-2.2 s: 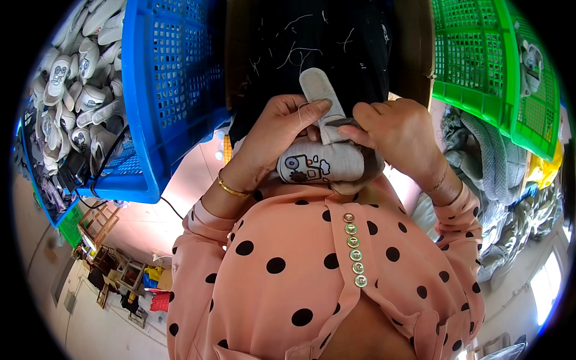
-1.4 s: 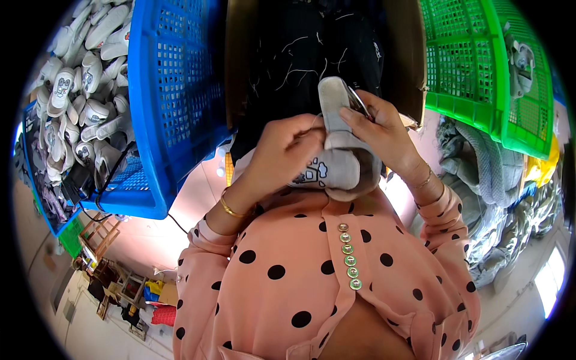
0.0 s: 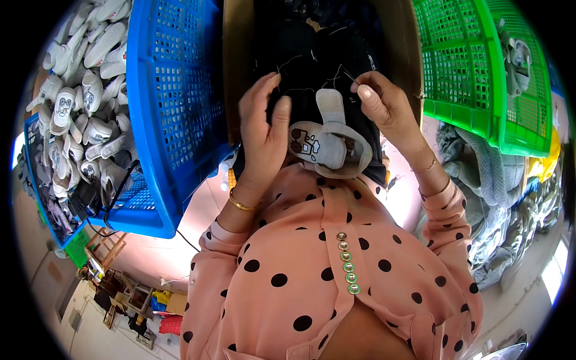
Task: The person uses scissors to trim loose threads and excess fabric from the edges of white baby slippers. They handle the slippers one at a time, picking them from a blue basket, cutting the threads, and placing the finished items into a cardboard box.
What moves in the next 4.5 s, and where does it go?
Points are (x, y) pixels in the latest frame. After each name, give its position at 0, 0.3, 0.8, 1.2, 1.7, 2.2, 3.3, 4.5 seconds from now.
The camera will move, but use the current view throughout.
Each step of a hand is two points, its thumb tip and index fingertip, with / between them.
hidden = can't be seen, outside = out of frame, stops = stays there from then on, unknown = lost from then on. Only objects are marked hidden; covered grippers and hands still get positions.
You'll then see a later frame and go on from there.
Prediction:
white baby slipper with cartoon print and strap: (329, 148) (336, 152) (334, 153) (335, 162) (338, 162) (351, 153) (375, 140) (342, 163)
small metal thread scissors: (355, 81) (368, 85) (363, 115) (357, 106) (356, 103) (370, 72) (399, 85) (354, 100)
left hand: (297, 105)/(292, 89) (326, 112)/(330, 108) (312, 106)/(320, 111) (309, 104)/(318, 113) (314, 105)/(323, 110) (326, 108)/(327, 123) (363, 93)/(355, 77) (332, 122)/(336, 117)
right hand: (350, 93)/(358, 96) (349, 93)/(351, 95) (340, 129)/(367, 97) (347, 122)/(390, 114) (351, 114)/(394, 111) (383, 78)/(398, 61) (373, 98)/(385, 58) (344, 111)/(342, 122)

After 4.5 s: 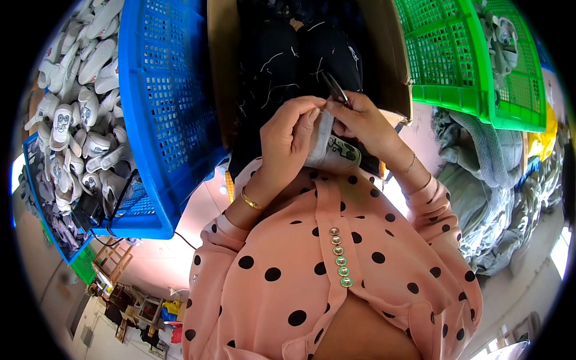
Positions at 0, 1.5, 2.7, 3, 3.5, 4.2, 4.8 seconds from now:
white baby slipper with cartoon print and strap: (329, 151) (319, 140) (320, 135) (321, 136) (323, 134) (321, 126) (321, 116)
small metal thread scissors: (337, 90) (336, 85) (337, 103) (337, 103) (337, 98) (333, 77) (335, 47)
left hand: (316, 112)/(318, 107) (281, 91)/(292, 92) (305, 111)/(310, 107) (304, 111)/(310, 106) (307, 110)/(312, 110) (302, 112)/(304, 106) (301, 104)/(302, 101)
right hand: (328, 101)/(327, 112) (323, 95)/(331, 95) (335, 115)/(365, 107) (335, 115)/(365, 108) (336, 108)/(360, 99) (319, 90)/(321, 94) (318, 63)/(321, 69)

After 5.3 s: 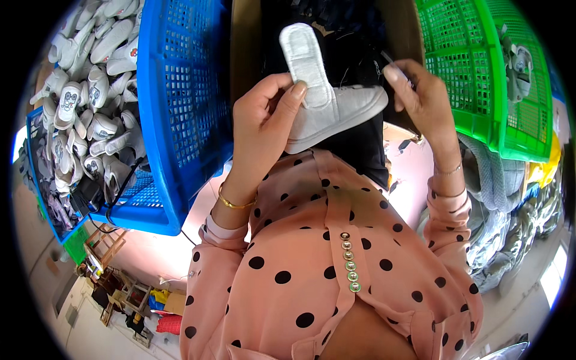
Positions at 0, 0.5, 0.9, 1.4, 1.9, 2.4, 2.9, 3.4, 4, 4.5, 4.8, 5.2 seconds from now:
white baby slipper with cartoon print and strap: (328, 112) (342, 93) (332, 108) (330, 131) (335, 124) (337, 148) (331, 156) (329, 157) stops
small metal thread scissors: (396, 68) (399, 76) (391, 127) (391, 132) (384, 108) (379, 129) (351, 145) (348, 145) (345, 142) (345, 147) (340, 143) (337, 141)
left hand: (305, 90)/(307, 88) (319, 144)/(339, 127) (333, 151)/(325, 114) (344, 163)/(346, 144) (319, 161)/(320, 142) (316, 141)/(319, 132) (315, 147)/(320, 144) (316, 147)/(322, 143) (320, 148)/(326, 146) (316, 144)/(321, 142) (313, 147)/(317, 139) (312, 145)/(316, 140)
right hand: (386, 69)/(389, 75) (381, 83)/(373, 82) (370, 122)/(372, 91) (369, 131)/(367, 103) (369, 115)/(361, 100) (366, 135)/(365, 117) (341, 157)/(364, 143) (338, 155)/(360, 142) (335, 151)/(356, 141) (339, 160)/(365, 148) (338, 155)/(361, 143) (336, 151)/(353, 135)

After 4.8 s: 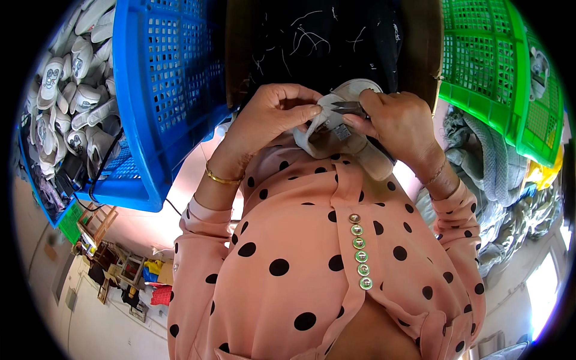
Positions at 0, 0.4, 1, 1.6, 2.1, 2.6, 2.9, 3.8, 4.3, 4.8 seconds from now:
white baby slipper with cartoon print and strap: (333, 123) (333, 123) (334, 123) (334, 123) (333, 123) (333, 122) (329, 121) (344, 121) (350, 117) (349, 118)
small metal thread scissors: (350, 108) (346, 105) (342, 105) (343, 106) (347, 100) (346, 84) (346, 81) (365, 94) (371, 114) (360, 113)
left hand: (320, 110)/(323, 101) (318, 107)/(323, 102) (317, 107)/(322, 101) (318, 107)/(323, 100) (319, 107)/(324, 100) (321, 105)/(324, 92) (272, 65)/(260, 62) (350, 118)/(346, 108) (343, 105)/(338, 106) (344, 105)/(337, 107)
right hand: (347, 121)/(374, 110) (345, 117)/(366, 101) (345, 116)/(362, 97) (346, 114)/(361, 96) (346, 111)/(361, 96) (337, 94)/(347, 93) (338, 91)/(347, 91) (353, 104)/(363, 99) (366, 118)/(388, 115) (358, 123)/(384, 118)

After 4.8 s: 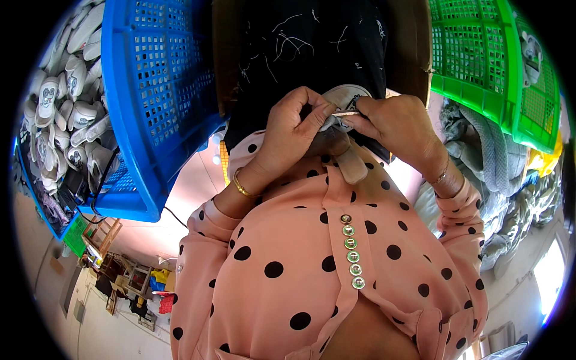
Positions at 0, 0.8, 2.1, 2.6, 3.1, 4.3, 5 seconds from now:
white baby slipper with cartoon print and strap: (337, 119) (333, 84) (331, 132) (338, 127) (328, 131) (337, 138) (318, 119)
small metal thread scissors: (347, 113) (382, 61) (373, 94) (369, 97) (380, 97) (371, 100) (360, 90)
left hand: (330, 106)/(324, 109) (293, 90)/(266, 50) (330, 97)/(314, 97) (328, 105)/(333, 98) (341, 107)/(342, 104) (351, 107)/(349, 103) (267, 72)/(269, 55)
right hand: (346, 123)/(373, 116) (356, 62)/(370, 68) (378, 109)/(384, 105) (370, 109)/(376, 108) (372, 109)/(390, 102) (396, 109)/(396, 114) (349, 109)/(358, 83)

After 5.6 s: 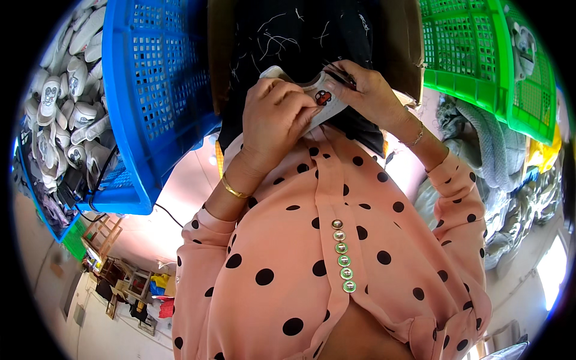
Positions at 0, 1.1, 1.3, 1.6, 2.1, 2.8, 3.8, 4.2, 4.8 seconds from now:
white baby slipper with cartoon print and strap: (313, 101) (320, 105) (319, 101) (311, 14) outside (328, 19) outside (306, 39) (330, 42)
small metal thread scissors: (339, 76) hidden hidden hidden (420, 16) hidden hidden (355, 73) (398, 62)
left hand: (313, 108)/(308, 105) (301, 104)/(304, 72) (319, 113)/(311, 94) (299, 10)/(282, 9) outside (345, 47)/(338, 20) (380, 45)/(393, 31) (321, 69)/(323, 50) (248, 10)/(257, 10)
right hand: (327, 84)/(332, 70) (357, 101)/(355, 79) (364, 90)/(361, 74) (356, 66)/(364, 23) (395, 15)/outside (366, 48)/(374, 17) (383, 31)/(327, 19) (342, 75)/(322, 83) (376, 63)/(367, 63)

